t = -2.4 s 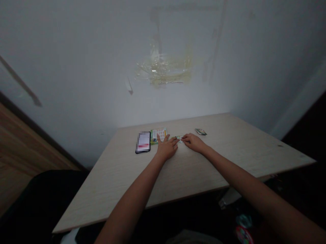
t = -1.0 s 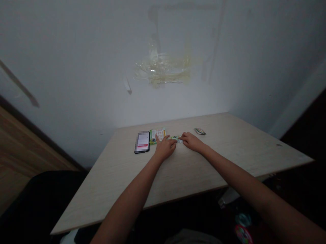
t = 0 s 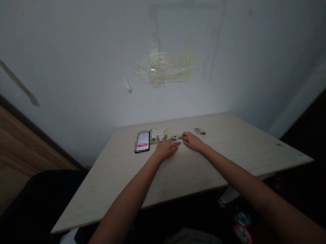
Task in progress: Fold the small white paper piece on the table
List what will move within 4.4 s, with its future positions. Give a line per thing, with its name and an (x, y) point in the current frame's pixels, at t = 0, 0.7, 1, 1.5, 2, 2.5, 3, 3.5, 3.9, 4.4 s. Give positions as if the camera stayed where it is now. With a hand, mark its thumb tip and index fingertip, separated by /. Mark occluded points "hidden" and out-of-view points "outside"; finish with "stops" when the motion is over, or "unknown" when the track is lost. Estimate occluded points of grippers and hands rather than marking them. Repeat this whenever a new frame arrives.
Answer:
left hand: (178, 147)/(181, 143) (176, 143)/(179, 142) (174, 142)/(176, 140) (171, 141)/(172, 138) (172, 141)/(174, 139) (172, 140)/(172, 141) (175, 142)/(172, 141) (180, 144)/(174, 138) (179, 144)/(174, 140) (178, 145)/(178, 144)

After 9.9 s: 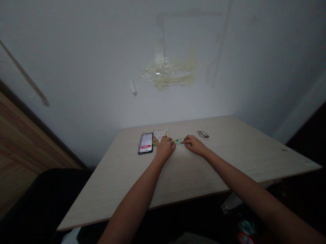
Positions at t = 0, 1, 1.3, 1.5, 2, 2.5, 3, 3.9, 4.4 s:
left hand: (175, 144)/(176, 145) (174, 141)/(175, 142) (175, 142)/(175, 142) (177, 143)/(175, 142) (180, 144)/(176, 142) (183, 146)/(176, 141) (182, 145)/(179, 141) (179, 145)/(179, 141) (178, 144)/(178, 142)

